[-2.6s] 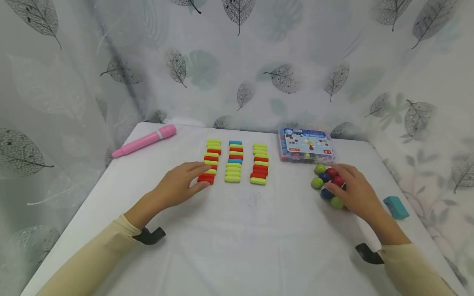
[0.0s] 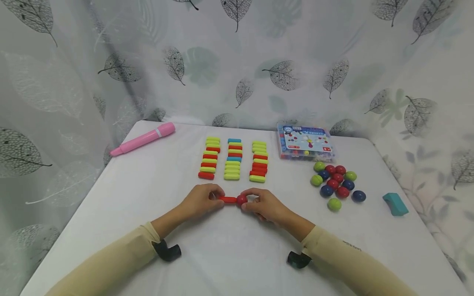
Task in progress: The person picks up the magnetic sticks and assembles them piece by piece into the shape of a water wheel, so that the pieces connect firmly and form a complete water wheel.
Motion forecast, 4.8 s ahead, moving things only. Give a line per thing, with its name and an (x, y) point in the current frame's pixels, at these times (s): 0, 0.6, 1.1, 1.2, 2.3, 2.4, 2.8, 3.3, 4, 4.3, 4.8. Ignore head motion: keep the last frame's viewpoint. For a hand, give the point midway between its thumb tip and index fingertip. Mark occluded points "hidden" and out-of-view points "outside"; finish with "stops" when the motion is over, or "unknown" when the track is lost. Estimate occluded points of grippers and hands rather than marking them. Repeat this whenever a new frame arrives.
yellow magnetic stick: (257, 178) (257, 179) (257, 197) (256, 200) (252, 211) (252, 210) (250, 211) (252, 210) (249, 215) (248, 215) (252, 213)
red magnetic stick: (258, 173) (258, 173) (258, 173) (258, 173) (255, 180) (254, 187) (251, 198) stops
red magnetic stick: (259, 169) (259, 169) (259, 169) (259, 169) (259, 169) (259, 169) (259, 169) (259, 170) (246, 194) (245, 194) (242, 193)
right hand: (243, 201) (263, 181) (263, 198) (263, 202) (262, 185) (261, 189) (257, 198) (264, 173) (251, 193) (250, 193) (314, 187)

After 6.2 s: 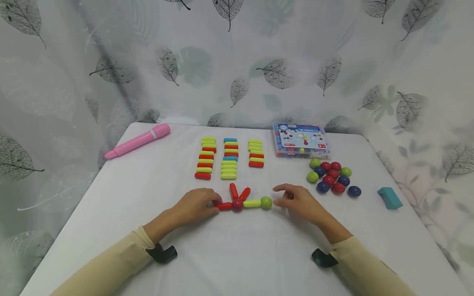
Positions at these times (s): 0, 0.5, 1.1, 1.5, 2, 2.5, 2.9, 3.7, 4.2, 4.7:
red magnetic stick: (224, 206) (223, 202) hidden hidden hidden (229, 204) (225, 204) (233, 196) hidden hidden
yellow magnetic stick: (252, 204) (251, 208) (252, 208) (254, 206) (254, 214) (251, 217) (251, 217) (251, 213) (252, 214) (251, 220)
red magnetic stick: (245, 194) (247, 196) (249, 196) (250, 194) (255, 199) (251, 206) (251, 205) (255, 202) (256, 203) (258, 211)
red magnetic stick: (234, 192) (237, 191) hidden hidden hidden (242, 196) (242, 196) (249, 193) (250, 192) (255, 196)
green magnetic ball: (266, 203) (266, 210) (266, 211) (267, 205) (267, 219) (265, 224) (265, 225) (264, 224) (263, 225) (262, 234)
blue magnetic ball: (323, 187) (322, 188) (319, 188) (308, 189) (265, 194) (265, 202) (266, 202) (270, 203) (270, 204) (273, 213)
green magnetic ball: (313, 177) (313, 177) (313, 177) (313, 177) (313, 177) (313, 177) (312, 179) (278, 195) (277, 188) (265, 192)
left hand: (223, 209) (222, 205) (247, 199) (249, 201) (253, 205) (239, 205) (226, 207) (233, 196) (248, 199) (253, 204)
right hand: (280, 194) (325, 189) (321, 189) (309, 189) (267, 196) (277, 195) (316, 180) (281, 196) (279, 190) (267, 193)

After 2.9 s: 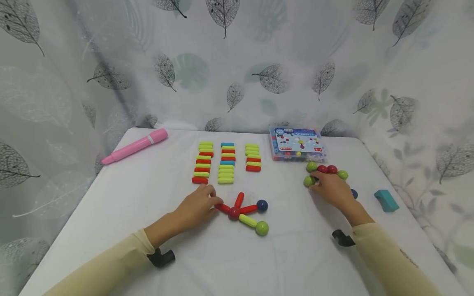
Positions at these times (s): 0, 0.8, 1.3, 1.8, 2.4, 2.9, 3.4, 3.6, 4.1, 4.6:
red magnetic stick: (222, 208) (230, 200) hidden hidden hidden (236, 204) (235, 202) (235, 202) (235, 202) (231, 196)
yellow magnetic stick: (248, 220) (248, 217) (249, 217) (248, 223) (248, 225) (249, 225) (249, 224) (249, 224) (248, 224) (239, 221)
red magnetic stick: (248, 209) (252, 206) (252, 207) (255, 214) (256, 215) (256, 215) (255, 214) (255, 214) (256, 215) (248, 214)
red magnetic stick: (239, 200) (246, 196) (247, 195) (252, 200) (253, 202) (252, 203) (252, 203) (252, 203) (252, 203) (248, 202)
green magnetic ball: (262, 229) (261, 227) (260, 228) (259, 237) (258, 239) (258, 239) (258, 238) (258, 238) (258, 239) (244, 237)
blue magnetic ball: (262, 206) (266, 206) (267, 208) (270, 217) (270, 218) (270, 218) (270, 218) (270, 218) (270, 219) (262, 220)
green magnetic ball: (309, 182) (275, 198) (273, 191) (261, 195) (262, 194) (263, 196) (263, 196) stops
red magnetic ball: (335, 191) (335, 191) (335, 191) (335, 191) (335, 191) (335, 191) (335, 191) (335, 191) (334, 192) (307, 189)
left hand: (223, 210) (230, 200) (245, 202) (250, 207) (251, 206) (247, 208) (242, 210) (244, 209) (245, 215) (239, 210)
right hand: (312, 183) (278, 200) (276, 193) (264, 196) (263, 195) (267, 195) (333, 183) (338, 191) (337, 194) (309, 189)

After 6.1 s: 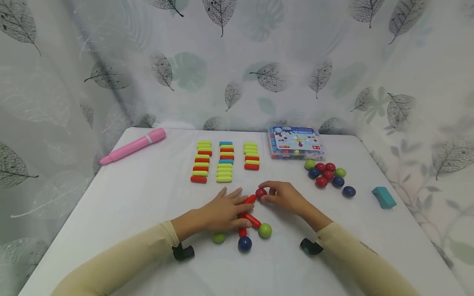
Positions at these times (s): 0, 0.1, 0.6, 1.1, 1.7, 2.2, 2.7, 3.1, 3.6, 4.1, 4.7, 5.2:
red magnetic stick: (250, 201) (249, 200) (249, 202) (254, 203) (257, 216) stops
yellow magnetic stick: hidden hidden (229, 222) (225, 209) (229, 207) stops
red magnetic stick: (242, 230) (242, 231) (241, 227) (235, 219) stops
red magnetic stick: (253, 220) (252, 221) (251, 221) (247, 219) (243, 226) stops
green magnetic ball: (218, 238) (218, 238) (216, 225) (214, 212) (216, 204) stops
blue magnetic ball: (244, 244) (244, 244) (243, 245) (229, 235) (220, 231) stops
green magnetic ball: (265, 230) (264, 231) (264, 232) (253, 236) (242, 243) stops
red magnetic ball: (261, 194) (260, 193) (259, 194) (268, 201) (271, 221) stops
red magnetic stick: (252, 167) (252, 167) (252, 167) (252, 167) (252, 167) (251, 171) (259, 199) (254, 201) (255, 205) stops
red magnetic ball: (321, 182) (321, 182) (321, 182) (321, 182) (321, 182) (321, 182) (321, 182) (321, 182) (321, 182) (294, 185) (267, 194) (269, 200)
left hand: (254, 218) (254, 218) (238, 226) (220, 214) (221, 207) (221, 208) (223, 208) (225, 207) (225, 207) (221, 205) stops
right hand: (262, 194) (261, 194) (261, 194) (269, 204) (263, 172) (257, 175) (265, 199) (262, 201) (320, 183) (296, 187) (269, 196) (264, 171)

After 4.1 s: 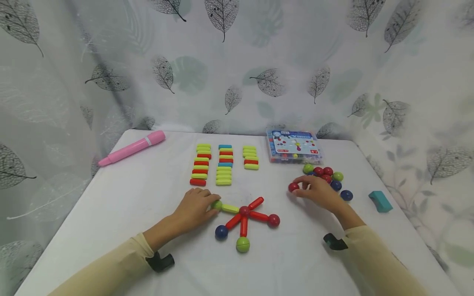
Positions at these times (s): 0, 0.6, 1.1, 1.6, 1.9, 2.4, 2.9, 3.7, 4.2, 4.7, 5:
red magnetic stick: (258, 216) (258, 216) (258, 216) (258, 216) (258, 216) (258, 216) (258, 216) (258, 216) (257, 226) stops
green magnetic ball: (217, 206) (217, 205) (217, 205) (217, 206) (218, 206) (217, 206) (218, 206) (218, 205) (222, 199) (226, 196) (226, 196)
blue magnetic ball: (221, 233) (221, 233) (221, 233) (221, 233) (221, 233) (221, 233) (221, 233) (220, 232) (216, 224) (215, 221) (215, 220)
green magnetic ball: (243, 244) (243, 244) (243, 244) (243, 244) (243, 244) (243, 244) (243, 244) (243, 244) (231, 245) stops
red magnetic ball: (273, 220) (273, 220) (273, 220) (273, 220) (273, 220) (273, 220) (273, 220) (273, 220) (271, 236) (268, 240) (268, 240)
red magnetic stick: (256, 203) (256, 203) (256, 203) (256, 203) (256, 203) (256, 203) (256, 203) (256, 203) (259, 214) stops
red magnetic ball: (293, 187) (267, 197) (268, 202) (268, 202) (268, 202) (268, 202) (268, 202) (268, 202) (273, 212) (273, 216) (273, 216)
yellow magnetic stick: (251, 167) (251, 167) (251, 167) (252, 173) (250, 194) (249, 200) (248, 201) (247, 200) (250, 203) stops
left hand: (221, 208) (221, 208) (221, 208) (221, 209) (222, 208) (222, 208) (221, 210) (223, 230) (226, 223) (225, 216) (225, 214)
right hand: (295, 190) (269, 198) (264, 174) (257, 176) (254, 193) (251, 198) (251, 193) (251, 193) (256, 199) unknown

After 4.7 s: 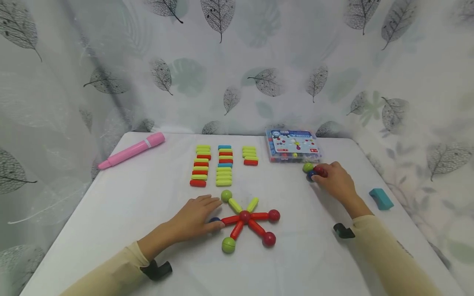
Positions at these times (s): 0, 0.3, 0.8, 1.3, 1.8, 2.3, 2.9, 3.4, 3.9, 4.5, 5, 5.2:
red magnetic stick: (256, 228) (256, 228) (256, 228) (256, 228) (256, 228) (256, 228) (256, 228) (256, 228) (256, 228) (256, 228) (261, 221) (260, 211)
red magnetic stick: (230, 220) (230, 220) (230, 220) (230, 220) (230, 220) (230, 220) (230, 220) (230, 220) (230, 220) (230, 220) (234, 224) (238, 225)
red magnetic stick: (237, 230) (237, 230) (237, 230) (237, 230) (237, 230) (237, 230) (237, 230) (237, 230) (237, 230) (237, 230) (245, 232) (253, 227)
green magnetic ball: (226, 196) (226, 196) (226, 196) (226, 196) (226, 196) (226, 196) (226, 196) (226, 196) (226, 196) (226, 196) (219, 205) (217, 214)
blue magnetic ball: (215, 221) (215, 221) (214, 227) (214, 226) (215, 227) (215, 228) (214, 229) (215, 228) (215, 228) (214, 229) (219, 233) (228, 239)
green magnetic ball: (228, 245) (228, 245) (228, 245) (228, 245) (228, 245) (228, 245) (228, 245) (228, 245) (228, 245) (228, 245) (245, 251) (261, 243)
red magnetic ball: (269, 239) (269, 239) (269, 239) (269, 239) (269, 239) (269, 239) (269, 239) (269, 239) (269, 239) (269, 239) (276, 225) (274, 209)
red magnetic stick: (259, 216) (259, 216) (259, 216) (259, 216) (259, 216) (259, 216) (259, 216) (259, 216) (259, 216) (259, 216) (257, 209) (252, 201)
red magnetic ball: (274, 215) (274, 215) (274, 215) (274, 215) (274, 215) (274, 215) (274, 215) (274, 215) (274, 215) (273, 216) (268, 201) (258, 191)
yellow magnetic stick: (253, 205) (253, 205) (253, 205) (253, 205) (253, 205) (253, 205) (253, 205) (253, 205) (253, 205) (253, 205) (244, 202) (239, 201)
blue magnetic ball: (312, 175) (312, 175) (277, 181) (258, 193) (254, 193) (254, 193) (254, 193) (254, 193) (254, 193) (254, 193) (242, 191) (231, 191)
red magnetic stick: (250, 163) (250, 163) (250, 163) (250, 163) (250, 163) (250, 162) (251, 164) (266, 200) (263, 201) (264, 205) (255, 195) (245, 190)
left hand: (225, 216) (225, 214) (224, 212) (224, 214) (228, 207) unknown

